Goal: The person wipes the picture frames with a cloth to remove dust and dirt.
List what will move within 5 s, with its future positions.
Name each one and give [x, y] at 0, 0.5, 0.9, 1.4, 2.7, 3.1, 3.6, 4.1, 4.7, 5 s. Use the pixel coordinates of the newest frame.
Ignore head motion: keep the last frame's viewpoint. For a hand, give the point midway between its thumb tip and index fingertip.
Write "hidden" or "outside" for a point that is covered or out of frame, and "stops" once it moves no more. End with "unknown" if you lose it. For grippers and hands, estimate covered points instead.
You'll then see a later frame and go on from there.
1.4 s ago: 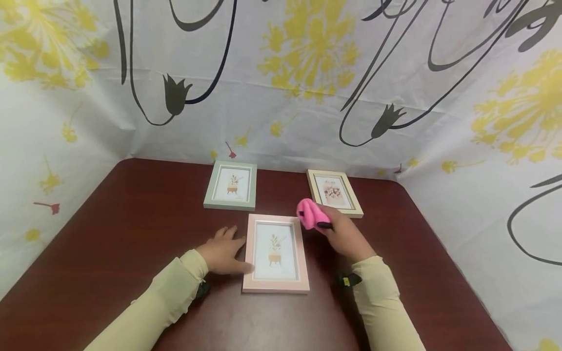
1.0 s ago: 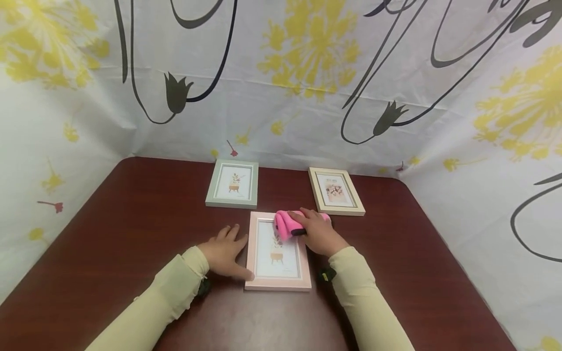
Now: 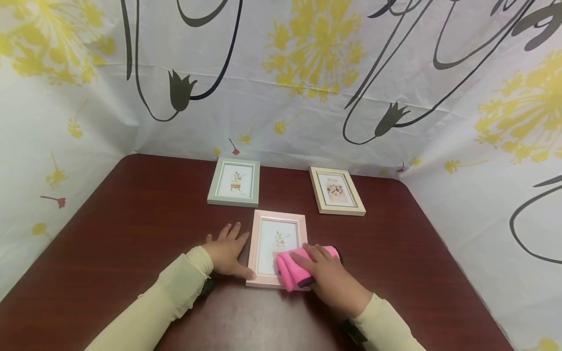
pink cloth with black trim: [307, 266] [302, 236] [302, 228] [306, 265] [302, 247] [305, 264] [295, 215] [288, 219] [272, 217] [268, 218]
right hand: [307, 264] [301, 236] [300, 230] [307, 262] [303, 247] [306, 262] [293, 216] [281, 220] [264, 216] [262, 216]

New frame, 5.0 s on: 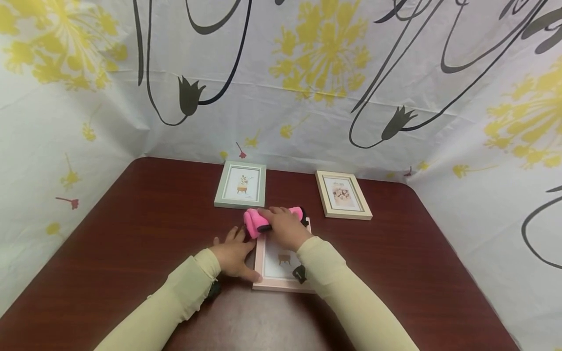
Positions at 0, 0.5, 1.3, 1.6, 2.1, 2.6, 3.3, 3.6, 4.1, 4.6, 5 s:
pink cloth with black trim: [274, 220] [305, 218] [279, 222] [286, 220] [310, 218] [284, 220] [284, 222] [283, 231] [282, 254] [284, 232] [285, 226]
right hand: [268, 219] [298, 215] [273, 220] [282, 221] [302, 214] [278, 222] [277, 227] [279, 238] [274, 257] [280, 236] [280, 236]

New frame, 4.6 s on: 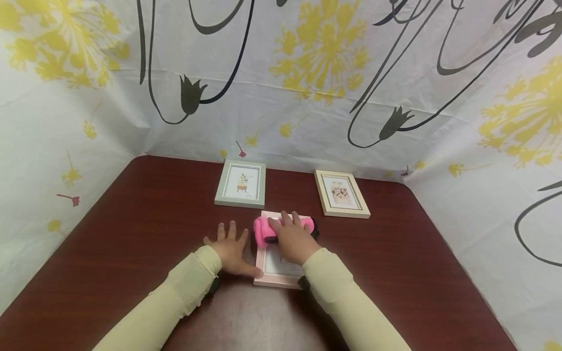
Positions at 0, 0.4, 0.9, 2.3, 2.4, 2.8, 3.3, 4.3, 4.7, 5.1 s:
pink cloth with black trim: [284, 230] [285, 224] [284, 251] [283, 246] [283, 251] [288, 243] [288, 255] [309, 266] [273, 276] [287, 274]
left hand: [259, 251] [258, 252] [257, 252] [258, 251] [258, 251] [258, 249] [266, 228] stops
right hand: [280, 233] [281, 234] [277, 253] [277, 249] [277, 255] [288, 246] [285, 257] [307, 267] [274, 276] [287, 275]

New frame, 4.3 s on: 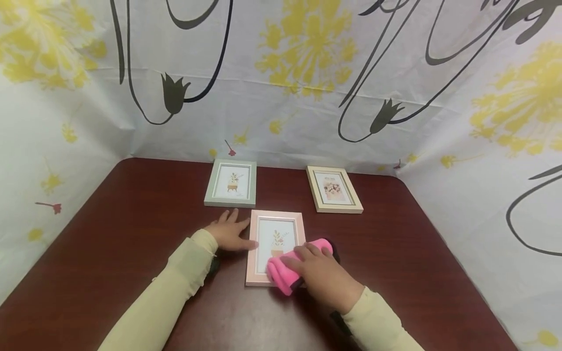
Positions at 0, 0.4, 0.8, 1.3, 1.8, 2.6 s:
pink cloth with black trim: [300, 265] [264, 278] [278, 275] [297, 267] [263, 280] hidden
right hand: [298, 266] [265, 277] [278, 276] [294, 268] [263, 282] unknown

